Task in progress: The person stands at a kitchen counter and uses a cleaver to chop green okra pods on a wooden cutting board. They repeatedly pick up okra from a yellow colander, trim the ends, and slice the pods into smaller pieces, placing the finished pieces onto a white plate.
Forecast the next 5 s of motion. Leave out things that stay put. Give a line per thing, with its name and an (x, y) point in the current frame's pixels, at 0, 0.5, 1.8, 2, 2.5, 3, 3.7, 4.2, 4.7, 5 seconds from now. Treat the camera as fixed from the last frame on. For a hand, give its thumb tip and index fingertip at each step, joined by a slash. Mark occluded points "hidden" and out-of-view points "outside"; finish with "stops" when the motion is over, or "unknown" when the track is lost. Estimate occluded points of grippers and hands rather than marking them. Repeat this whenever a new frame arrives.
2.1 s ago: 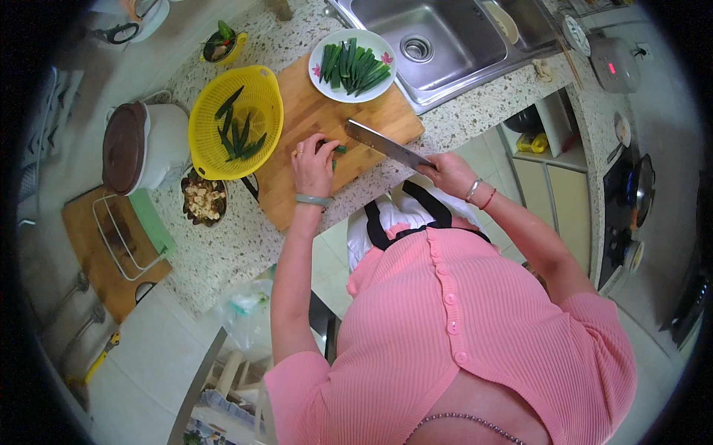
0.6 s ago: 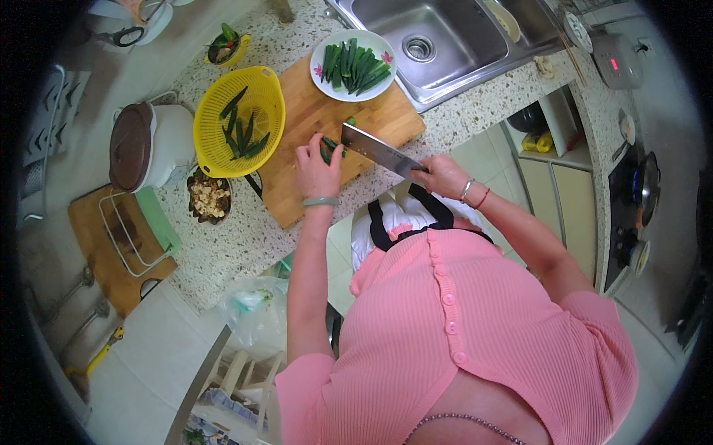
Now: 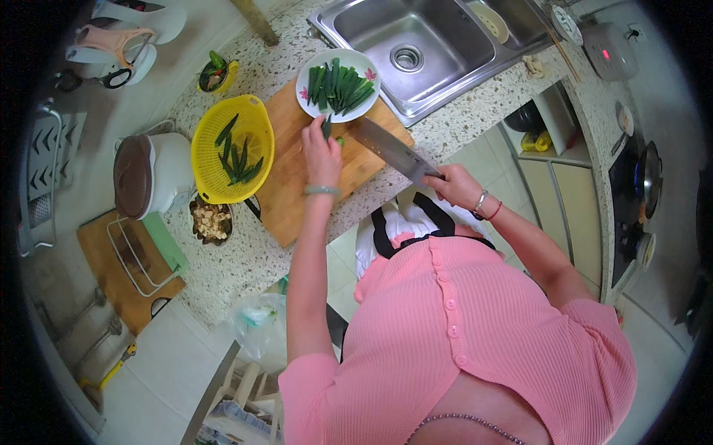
steel cleaver with black handle: (393, 151) (402, 150) (371, 157) (369, 156) (364, 170) (362, 167) (365, 175) (359, 175) (380, 162) (380, 162)
green okra pod: (326, 128) (338, 104) hidden hidden hidden hidden hidden hidden hidden hidden
green okra pod: (226, 130) (226, 130) (299, 168) (320, 177) (327, 177) (329, 175) (324, 176) (323, 178) (330, 173) (321, 165)
left hand: (331, 139)/(323, 116) (349, 109)/(343, 95) (309, 163)/(302, 154) (325, 176)/(320, 172) (328, 181)/(323, 175) (328, 183)/(326, 174) (330, 181)/(324, 180) (329, 183)/(325, 183) (333, 173)/(324, 172) (319, 166)/(312, 161)
right hand: (424, 180)/(430, 189) (430, 179)/(433, 186) (402, 180)/(408, 182) (402, 181)/(408, 183) (399, 185)/(402, 181) (398, 182)/(404, 180) (401, 191)/(409, 190) (395, 190)/(404, 188) (416, 180)/(422, 178) (414, 180)/(421, 179)

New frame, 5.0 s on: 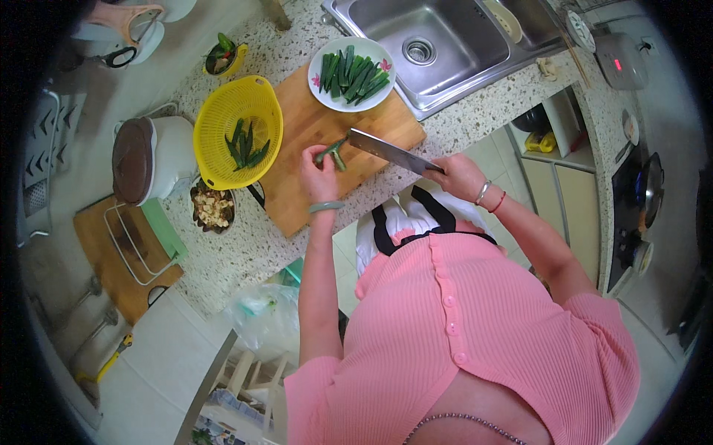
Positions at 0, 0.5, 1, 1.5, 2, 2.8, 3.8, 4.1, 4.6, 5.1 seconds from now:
steel cleaver with black handle: (392, 154) (401, 145) (404, 143) (386, 149) (383, 154) (380, 145) (388, 152) (384, 162) (387, 170) (393, 153)
green okra pod: (331, 152) (331, 104) (330, 76) hidden hidden hidden hidden hidden hidden hidden
bunch of green okra pods: (239, 146) (239, 146) (239, 146) (243, 133) (242, 130) (327, 161) (329, 165) (326, 166) (318, 169) (327, 163)
left hand: (329, 154)/(321, 148) (322, 104)/(314, 104) (333, 75)/(325, 71) (257, 125)/(240, 111) (249, 139)/(228, 129) (334, 174)/(315, 153) (323, 186)/(316, 177) (317, 186)/(313, 176) (318, 188)/(314, 180) (333, 167)/(334, 159)
right hand: (426, 174)/(432, 174) (433, 171)/(439, 174) (432, 167)/(437, 170) (419, 171)/(428, 173) (413, 175)/(420, 176) (408, 173)/(415, 176) (416, 179)/(422, 181) (418, 187)/(424, 188) (420, 191)/(427, 190) (425, 181)/(429, 183)

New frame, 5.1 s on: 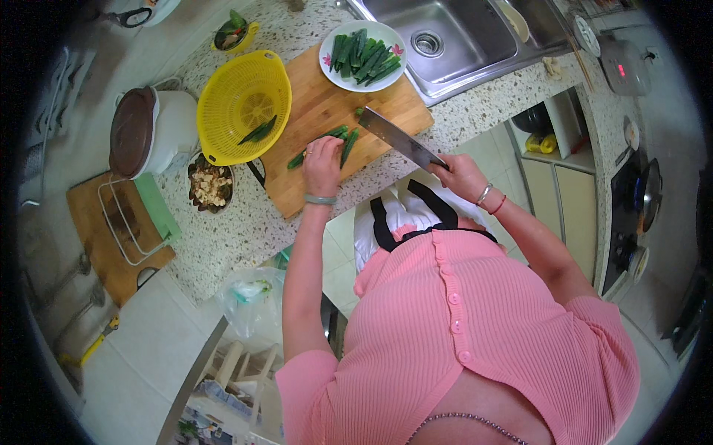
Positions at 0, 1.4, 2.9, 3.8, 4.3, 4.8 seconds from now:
steel cleaver with black handle: (400, 138) (393, 139) (373, 120) (375, 129) (372, 139) (363, 140)
bunch of green okra pods: (332, 145) (335, 147) (339, 140) (346, 144) stops
left hand: (338, 149)/(340, 140) (296, 164)/(294, 156) (347, 153)/(335, 136) (353, 153)/(341, 140) (355, 151)/(340, 140) (349, 152)/(335, 141)
right hand: (431, 167)/(434, 170) (424, 167)/(429, 169) (403, 148)/(410, 149) (405, 154)/(410, 154) (406, 161)/(412, 161) (402, 160)/(406, 156)

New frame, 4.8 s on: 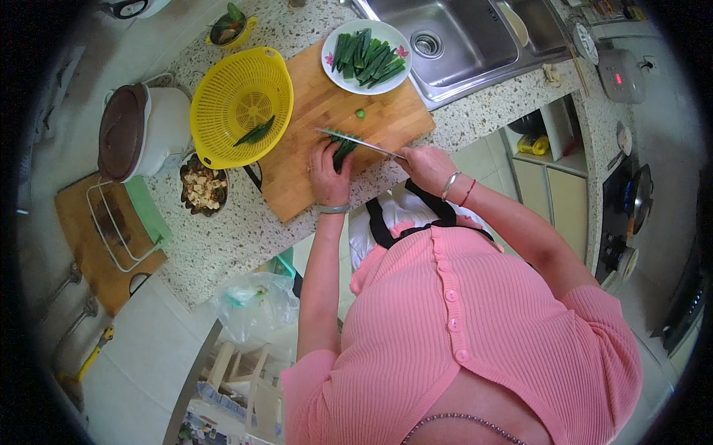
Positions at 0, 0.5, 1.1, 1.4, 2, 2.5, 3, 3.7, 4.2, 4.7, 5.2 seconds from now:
steel cleaver with black handle: (362, 144) (397, 141) (407, 144) (411, 148) (392, 142) (368, 158) (268, 282) (379, 157) (389, 146) (394, 133) (401, 140)
bunch of green okra pods: (342, 150) (311, 155) stops
green okra pod: (251, 135) (251, 135) (251, 135) (251, 135) (251, 135) (251, 135) (251, 135) (259, 128) (237, 111) (362, 144) (350, 126)
green okra pod: (262, 131) (262, 131) (262, 131) (262, 131) (262, 131) (262, 131) (262, 131) (267, 126) (233, 119) (352, 152) (345, 149)
handful of okra stem caps: hidden (366, 123) (367, 126) (349, 122) (350, 124) (321, 150) (254, 299) hidden hidden hidden hidden
left hand: (348, 156)/(334, 144) (347, 144)/(340, 136) (374, 133)/(372, 123) (352, 137)/(339, 114) (357, 138)/(343, 110) (334, 158)/(313, 139) (256, 292)/(238, 292) (257, 135)/(250, 122) (244, 123)/(232, 112) (351, 155)/(352, 143) (351, 136)/(345, 128)
right hand: (401, 164)/(405, 160) (433, 147)/(418, 129) (442, 147)/(424, 129) (450, 159)/(443, 146) (409, 168)/(419, 180) (396, 186)/(413, 197) (301, 270)/(312, 258) (416, 184)/(418, 185) (420, 173)/(425, 179) (425, 163)/(432, 172) (431, 169)/(434, 175)

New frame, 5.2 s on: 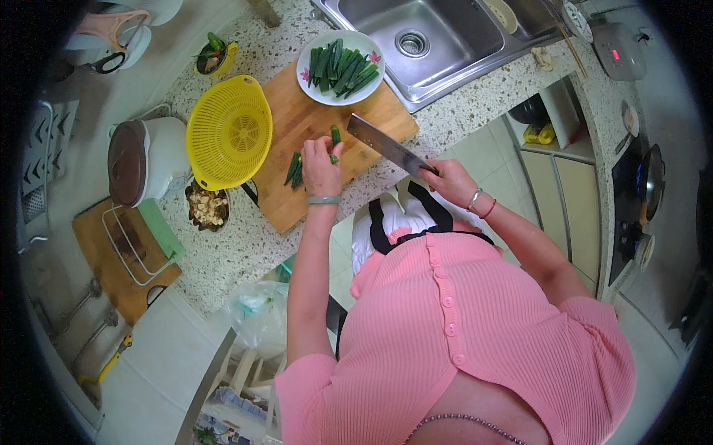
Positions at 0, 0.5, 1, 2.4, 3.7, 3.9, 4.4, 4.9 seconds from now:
steel cleaver with black handle: (388, 145) (386, 143) (377, 144) (368, 148) (379, 163) (377, 163) (392, 166) (396, 169)
green okra pod: (335, 137) (343, 140) (343, 141) hidden (314, 142) stops
small okra stem caps: hidden hidden hidden hidden hidden hidden (349, 143) (333, 139)
left hand: (338, 146)/(331, 139) (342, 149)/(337, 142) (340, 149)/(336, 144) (311, 150)/(315, 140) (341, 159)/(337, 153) (341, 159)/(338, 155) (328, 161)/(322, 150) (329, 142)/(330, 137)
right hand: (420, 172)/(425, 177) (419, 167)/(422, 167) (416, 167)/(416, 164) (397, 186)/(397, 185) (407, 194)/(411, 195) (405, 194)/(409, 196) (427, 181)/(421, 165) (436, 185)/(428, 166)

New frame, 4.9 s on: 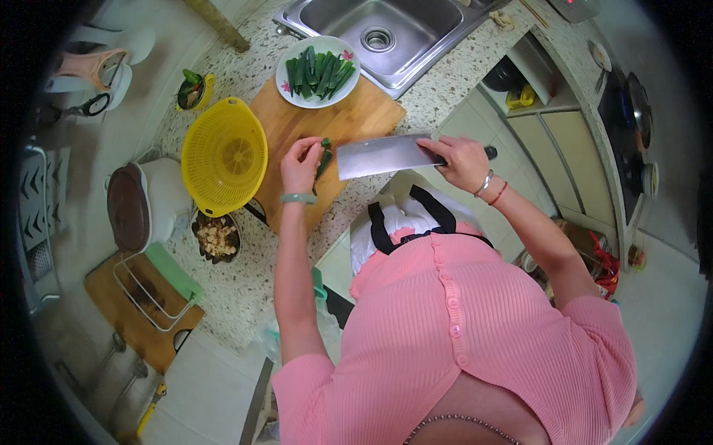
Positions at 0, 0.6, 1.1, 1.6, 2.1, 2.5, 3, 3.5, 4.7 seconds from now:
steel cleaver with black handle: (393, 155) (389, 141) (366, 153) (364, 125) (378, 119) (373, 112) (356, 123) stops
yellow plastic colander: (225, 156) (225, 156) (225, 156) (225, 156) (225, 156) (224, 157) (224, 159) (223, 157) outside
left hand: (322, 147)/(322, 142) (346, 154)/(341, 153) (286, 253)/(285, 253) (274, 302)/(269, 306) (247, 144)/(242, 144) (252, 134)/(247, 136) (248, 138)/(245, 140) (251, 136)/(246, 136) (366, 7)/outside
right hand: (436, 161)/(423, 144) (425, 159)/(424, 154) (404, 157)/(403, 151) (401, 136)/(393, 127) (421, 114)/(395, 98) (415, 106)/(386, 87) (400, 118)/(371, 102) (323, 132)/(299, 122) (416, 4)/(406, 10)

